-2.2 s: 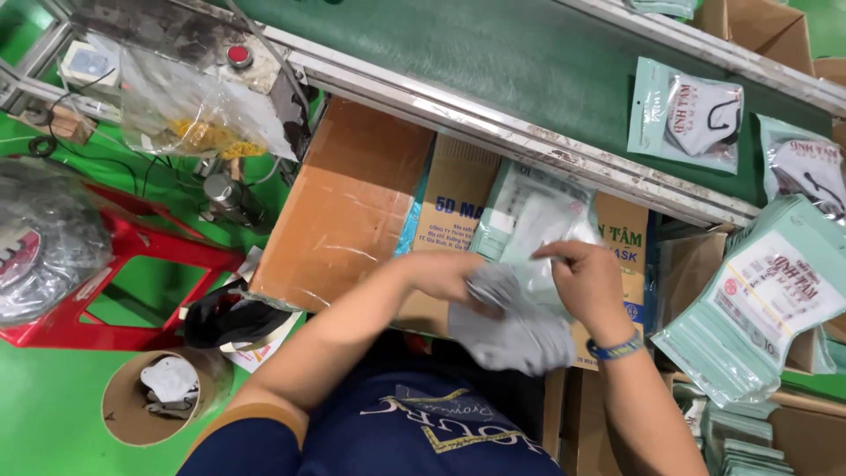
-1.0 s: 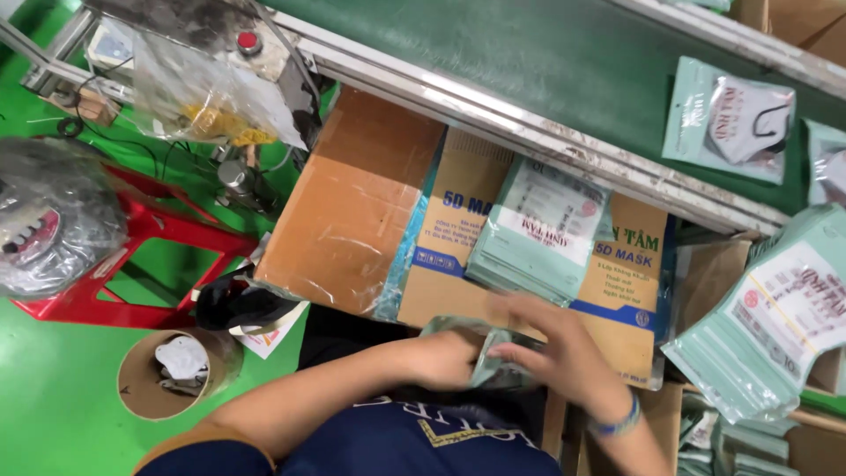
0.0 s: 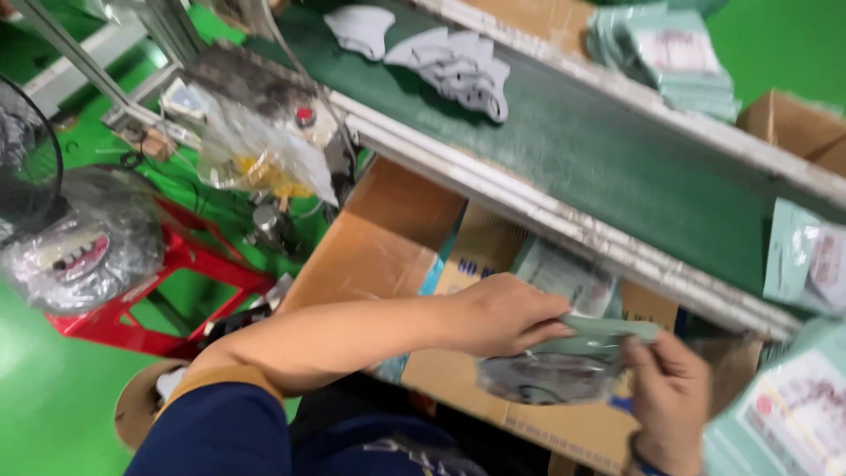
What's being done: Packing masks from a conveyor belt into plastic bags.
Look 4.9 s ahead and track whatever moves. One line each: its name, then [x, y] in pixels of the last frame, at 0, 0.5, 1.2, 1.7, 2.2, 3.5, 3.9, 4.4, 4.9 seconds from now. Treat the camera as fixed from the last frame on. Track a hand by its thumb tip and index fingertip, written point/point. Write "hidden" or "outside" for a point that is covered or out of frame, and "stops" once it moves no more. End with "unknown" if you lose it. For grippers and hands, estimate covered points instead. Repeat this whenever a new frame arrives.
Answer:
stack of grey masks: [545, 377] [740, 267] stops
mint plastic mask bag: [562, 360] [736, 273] stops
stack of grey masks: [456, 69] [452, 93] [495, 237] [392, 300] [400, 306] [492, 425] [508, 347] [523, 316] [495, 444]
mint plastic mask bag: [566, 275] [566, 275] [566, 275] [566, 275] [566, 275] [544, 305] [555, 346] [539, 320] [496, 429]
left hand: [561, 338]/[548, 313] [448, 125]/[472, 105] [468, 279]/[468, 195] [384, 318]/[403, 261] [394, 313]/[400, 273] [494, 423]/[501, 389] [486, 347]/[497, 337] [484, 329]/[495, 323] [477, 416]/[475, 398]

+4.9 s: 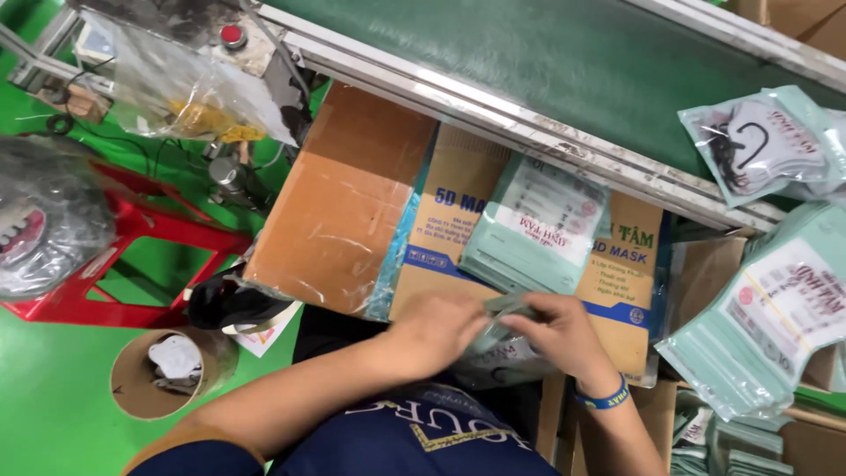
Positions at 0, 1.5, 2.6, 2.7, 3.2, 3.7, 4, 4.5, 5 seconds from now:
stack of grey masks: [505, 357] [808, 147] stops
mint plastic mask bag: [505, 344] [805, 148] stops
stack of grey masks: outside outside outside outside [440, 227] [343, 239] [340, 256] [352, 290] [381, 263]
left hand: [485, 333]/[482, 317] [436, 268]/[438, 250] outside outside [415, 249]/[406, 144] [383, 272]/[375, 201] [378, 273]/[380, 230] [397, 280]/[394, 243] [396, 301]/[406, 255]

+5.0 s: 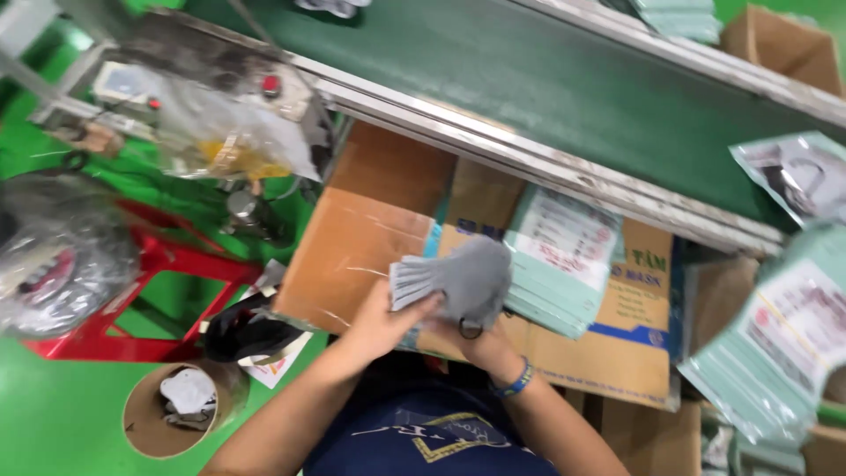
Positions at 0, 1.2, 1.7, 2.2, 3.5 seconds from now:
stack of grey masks: [456, 282] [508, 294] [534, 277] [524, 376] [522, 389]
mint plastic mask bag: [562, 255] [565, 299] [544, 280] [524, 359] [512, 373]
left hand: [431, 321]/[437, 278] [495, 295]/[506, 278] [490, 287]/[501, 280] [496, 333]/[497, 309] [426, 335]/[421, 327]
right hand: [443, 316]/[454, 277] [557, 285]/[542, 273] [495, 306]/[502, 272] [532, 337]/[528, 325] [536, 373]/[527, 367]

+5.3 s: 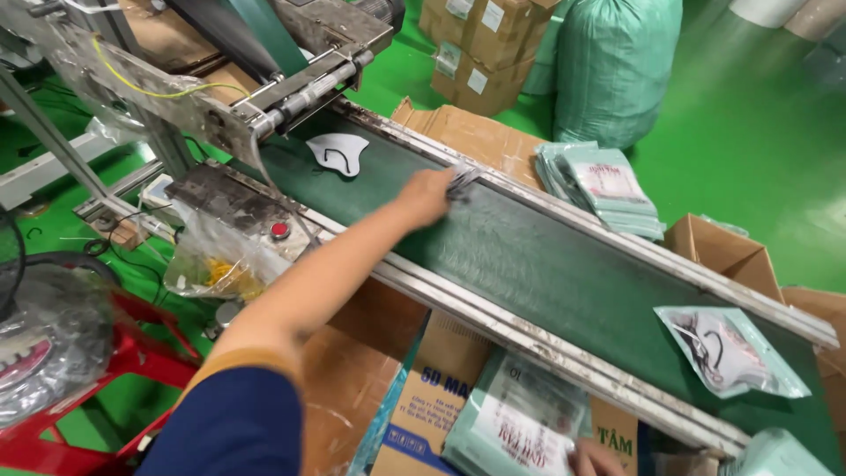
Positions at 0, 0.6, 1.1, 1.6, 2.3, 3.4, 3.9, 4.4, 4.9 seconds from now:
stack of grey masks: [461, 182] [443, 396] [377, 430] [419, 463] outside [457, 471] outside outside outside
mint plastic mask bag: [518, 423] [518, 423] [518, 423] [518, 423] [520, 414] outside outside outside outside
left hand: [446, 196]/[449, 184] [424, 443]/[440, 365] [380, 437]/[381, 384] outside/[414, 434] outside [452, 460]/[476, 440] outside outside outside
right hand: [577, 449]/[580, 442] [446, 422]/[468, 388] [397, 433]/[404, 389] outside/[422, 435] outside/[507, 464] [519, 470]/[522, 442] outside outside outside

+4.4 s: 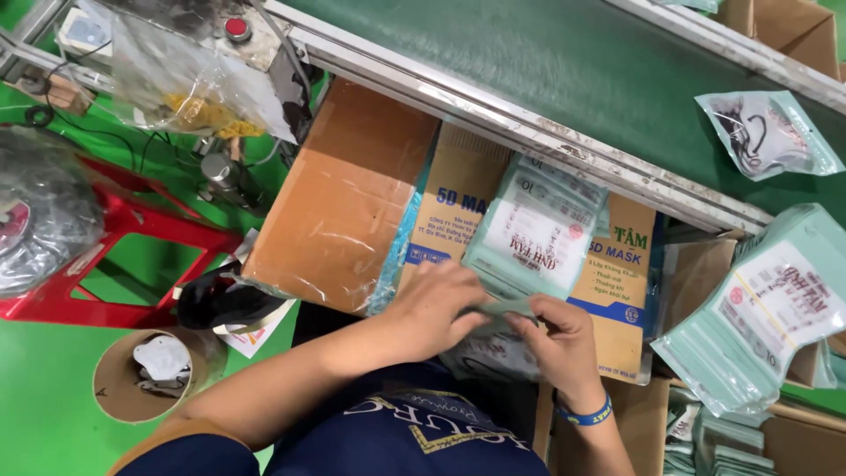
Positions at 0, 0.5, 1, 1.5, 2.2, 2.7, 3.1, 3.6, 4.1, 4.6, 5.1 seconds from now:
stack of grey masks: [493, 354] [514, 361] [488, 373] [787, 167] stops
mint plastic mask bag: [498, 340] [518, 348] [491, 359] [788, 167] stops
stack of grey masks: outside outside outside outside outside outside outside [497, 137] [396, 248] [392, 261] [429, 301]
left hand: [480, 324]/[485, 307] [468, 323]/[473, 313] [471, 338]/[474, 322] [445, 264]/[442, 245] [450, 275]/[450, 240] [395, 22]/outside [414, 7]/[417, 5] [477, 181]/[471, 129] [418, 264]/[420, 186] [398, 269]/[396, 231] [390, 306]/[412, 266]
right hand: [511, 321]/[511, 314] [568, 320]/[566, 308] [539, 345]/[531, 340] [775, 227]/[772, 213] [559, 263]/[585, 247] [565, 284]/[585, 266] [553, 303]/[571, 285] [429, 222]/[457, 177] [440, 262]/[454, 216] [415, 280]/[421, 252] [485, 296]/[485, 275]

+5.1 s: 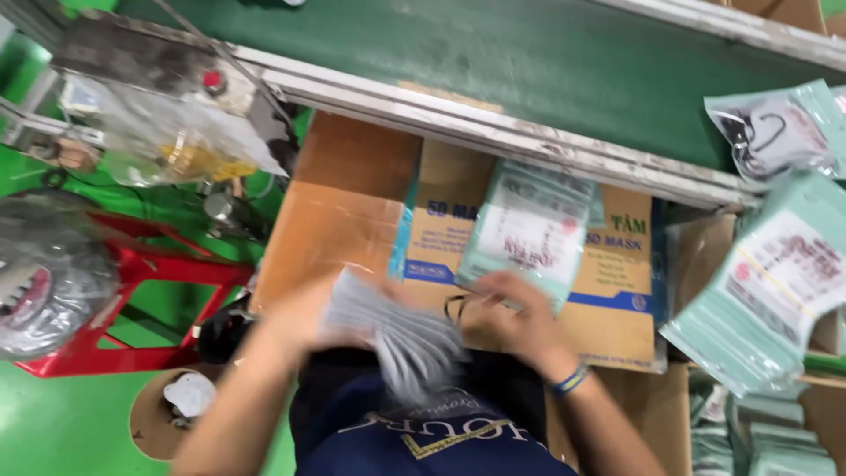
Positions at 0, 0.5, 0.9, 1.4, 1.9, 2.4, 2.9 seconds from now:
stack of grey masks: [394, 337] [496, 371] [494, 326] [500, 266] [506, 364] [493, 366] [484, 328]
mint plastic mask bag: [529, 235] [526, 240] [528, 271] [514, 269] [503, 349] [485, 355] [468, 312]
left hand: [383, 335]/[401, 291] [476, 367]/[477, 350] [469, 328]/[487, 304] [468, 290]/[482, 282] [475, 334]/[473, 307] [452, 332]/[456, 320] [392, 301]/[395, 287]
right hand: [481, 308]/[478, 287] [530, 295]/[527, 275] [537, 278]/[517, 269] [472, 313]/[470, 288] [508, 329]/[510, 324] [512, 325]/[510, 322] [502, 363]/[489, 325]

